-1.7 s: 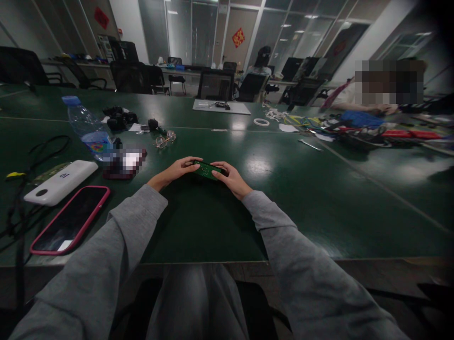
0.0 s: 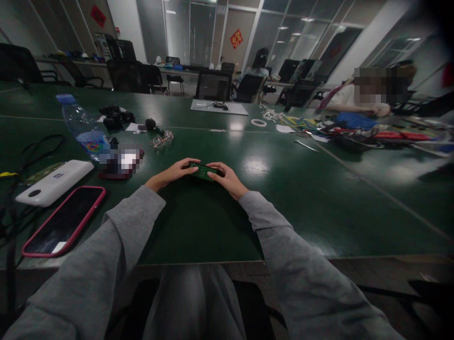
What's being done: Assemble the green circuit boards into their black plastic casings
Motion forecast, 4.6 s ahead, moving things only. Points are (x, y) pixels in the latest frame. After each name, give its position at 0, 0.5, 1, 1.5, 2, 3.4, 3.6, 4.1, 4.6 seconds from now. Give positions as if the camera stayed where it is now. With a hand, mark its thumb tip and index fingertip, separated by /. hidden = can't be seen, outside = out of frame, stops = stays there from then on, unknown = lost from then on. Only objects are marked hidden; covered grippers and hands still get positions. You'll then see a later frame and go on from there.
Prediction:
green circuit board with small screen: (203, 173) (203, 172) (204, 172) (204, 173) (205, 170) (199, 169) (199, 170) (195, 169) (193, 169)
black plastic casing: (205, 168) (205, 169) (207, 170) (208, 171) (208, 170) (215, 165) (215, 165) (211, 166) (212, 166)
left hand: (198, 169)/(201, 162) (198, 169)/(200, 162) (198, 169)/(200, 163) (197, 168)/(196, 157) (197, 166)/(190, 164) (190, 163)/(190, 164) (189, 165)/(188, 166) (193, 164)/(186, 161) (191, 168)/(189, 162)
right hand: (208, 174)/(207, 167) (208, 173)/(207, 166) (205, 180)/(206, 167) (205, 182)/(206, 166) (208, 179)/(209, 164) (214, 171)/(221, 163) (214, 170)/(221, 163) (211, 174)/(215, 163) (211, 173)/(217, 163)

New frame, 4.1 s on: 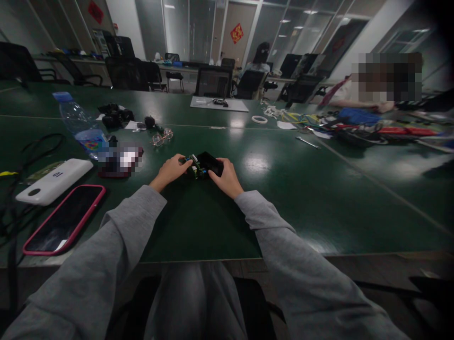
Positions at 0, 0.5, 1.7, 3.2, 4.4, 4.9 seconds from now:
left hand: (192, 161)/(186, 159) (191, 166)/(189, 160) (190, 168)/(193, 153) stops
right hand: (211, 171)/(215, 160) (211, 170)/(217, 160) (212, 172)/(216, 159) (212, 170)/(220, 158) (213, 168)/(220, 157) (223, 158)/(223, 161)

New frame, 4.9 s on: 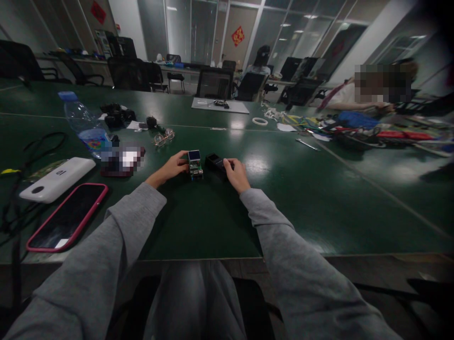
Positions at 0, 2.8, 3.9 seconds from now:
black plastic casing: (216, 164) (411, 220) (411, 220)
left hand: (190, 169)/(193, 154) (190, 169)/(193, 154) (194, 155)/(196, 156)
right hand: (224, 159)/(224, 162) (293, 157)/(316, 139) (210, 160)/(198, 160)

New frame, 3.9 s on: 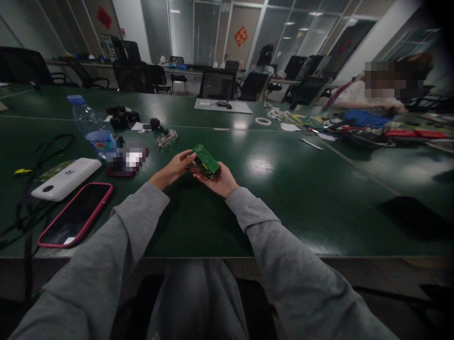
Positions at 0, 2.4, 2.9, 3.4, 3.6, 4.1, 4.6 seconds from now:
green circuit board with small screen: (206, 161) hidden hidden hidden hidden (210, 170) (207, 169)
black plastic casing: (415, 218) (415, 218) (329, 185) (289, 169) (216, 165) (210, 168) (207, 165)
left hand: (196, 155)/(198, 156) (199, 158)/(205, 164) (200, 158)/(205, 165) (200, 158)/(205, 164) (201, 158)/(205, 164) (204, 167)/(205, 160) (203, 167)/(200, 156)

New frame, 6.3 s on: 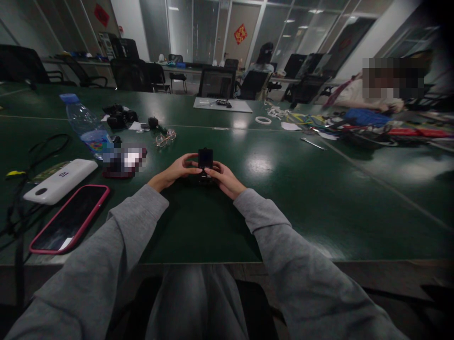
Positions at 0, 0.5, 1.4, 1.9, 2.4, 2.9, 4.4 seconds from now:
left hand: (201, 171)/(200, 155) (197, 161)/(199, 155) (199, 175)/(202, 157) (199, 167)/(201, 157) (198, 168)/(201, 156) stops
right hand: (207, 170)/(207, 162) (209, 167)/(215, 155) (202, 180)/(203, 165) (206, 170)/(213, 155) (213, 167)/(212, 164) (211, 169)/(211, 165) (213, 170)/(214, 162)

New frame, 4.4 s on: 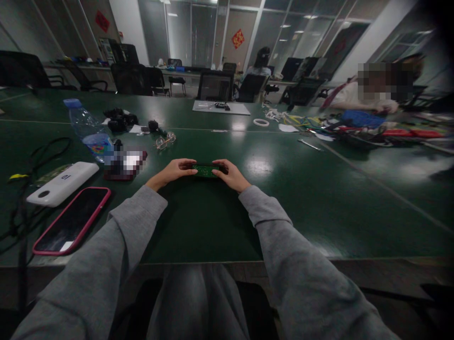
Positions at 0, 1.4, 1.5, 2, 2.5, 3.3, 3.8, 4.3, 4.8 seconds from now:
green circuit board with small screen: (204, 171) (204, 160) (204, 160) (203, 162) (205, 162) (206, 159) hidden hidden hidden
black plastic casing: (205, 167) (204, 161) (204, 161) (203, 163) (205, 162) (206, 158) (219, 156) (213, 158) (202, 155)
left hand: (196, 173)/(198, 162) (208, 170)/(206, 159) (207, 169)/(204, 158) (203, 168)/(203, 159) (204, 168)/(201, 156) (204, 167)/(200, 154) (210, 167)/(213, 157) (208, 162)/(212, 157) (200, 159)/(204, 157)
right hand: (213, 172)/(213, 163) (212, 165)/(215, 162) (210, 166)/(212, 163) (205, 172)/(203, 168) (206, 172)/(207, 167) (208, 169)/(213, 162) (220, 166)/(226, 154) (217, 169)/(218, 151) (206, 175)/(201, 159)

